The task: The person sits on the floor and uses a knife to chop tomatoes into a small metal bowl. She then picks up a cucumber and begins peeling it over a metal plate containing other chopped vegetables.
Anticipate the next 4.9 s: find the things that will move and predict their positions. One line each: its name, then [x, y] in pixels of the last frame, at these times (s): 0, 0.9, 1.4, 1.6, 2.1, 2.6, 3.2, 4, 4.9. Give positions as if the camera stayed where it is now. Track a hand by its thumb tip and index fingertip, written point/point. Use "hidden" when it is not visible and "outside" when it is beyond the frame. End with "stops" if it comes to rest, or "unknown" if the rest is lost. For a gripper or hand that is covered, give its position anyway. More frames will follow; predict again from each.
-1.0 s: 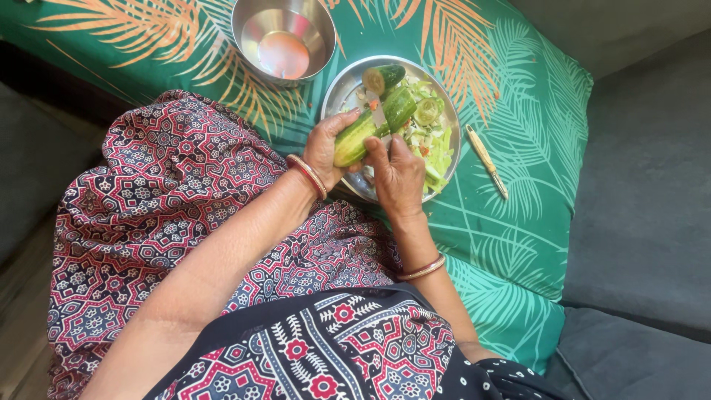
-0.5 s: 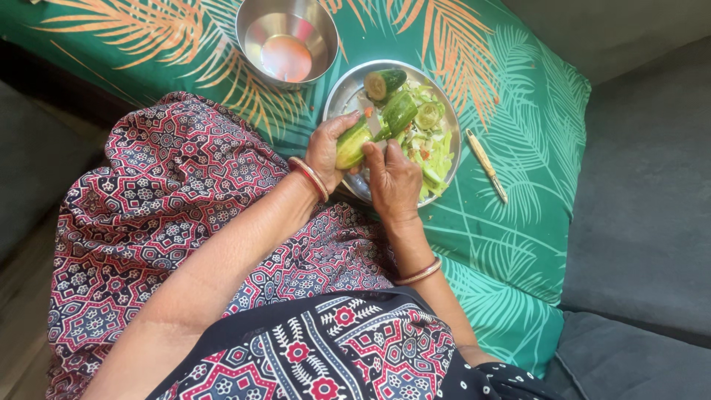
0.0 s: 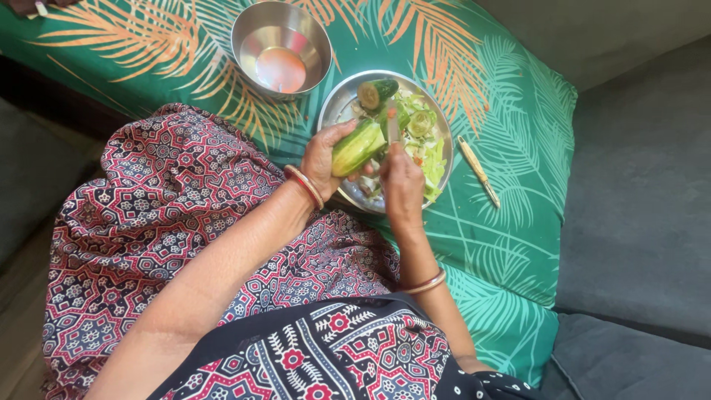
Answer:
small kitchen knife: [393, 129] [388, 133] [385, 133] [381, 134] [375, 136] [377, 136] [354, 148] [353, 151] [385, 143]
left hand: [351, 122]/[369, 132] [356, 133]/[367, 138] [352, 129]/[364, 136] [354, 131]/[363, 139] [351, 130]/[360, 136] [347, 128]/[361, 136] [346, 125]/[351, 129] [340, 125]/[347, 127] [344, 124]/[360, 127]
right hand: [398, 143]/[382, 167] [383, 151]/[375, 165] [376, 152]/[373, 163] [377, 150]/[374, 162] [369, 156]/[366, 170] [375, 156]/[374, 169] [354, 162]/[354, 175] [340, 170]/[360, 181] [394, 157]/[377, 179]

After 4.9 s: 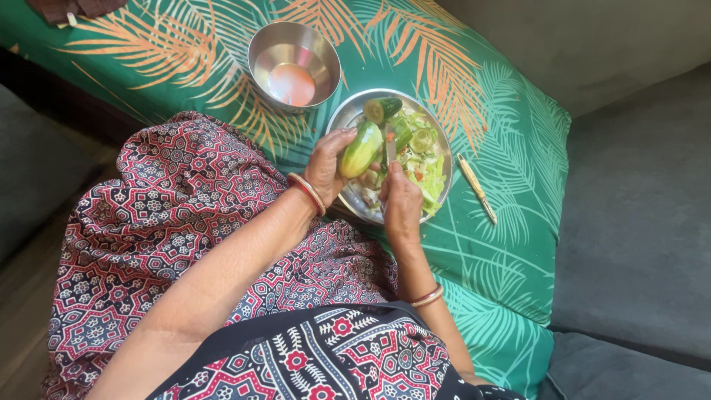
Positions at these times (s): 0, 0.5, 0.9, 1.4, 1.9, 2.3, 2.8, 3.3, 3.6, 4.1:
partly peeled yellow-green cucumber: [361, 150] [380, 150] [429, 166] [446, 162] [446, 162] [446, 162] [446, 162] [446, 162] [441, 165] [390, 153]
small kitchen knife: [390, 150] [400, 149] [454, 150] [508, 118] [498, 101] [458, 110] [429, 209] [452, 158] [451, 148] [405, 156]
left hand: [350, 131]/[366, 134] [374, 146]/[374, 131] [355, 119]/[377, 121] [349, 120]/[365, 122] [341, 113]/[360, 118] [345, 107]/[362, 111] [334, 104]/[356, 111] [334, 105]/[356, 114] [346, 118]/[377, 131] [372, 141]/[389, 142]
right hand: [398, 165]/[380, 185] [376, 167]/[385, 174] [420, 173]/[427, 172] [487, 135]/[492, 144] [496, 125]/[501, 126] [451, 134]/[455, 127] [422, 227]/[435, 227] [439, 193]/[453, 179] [428, 170]/[460, 174] [380, 177]/[405, 160]

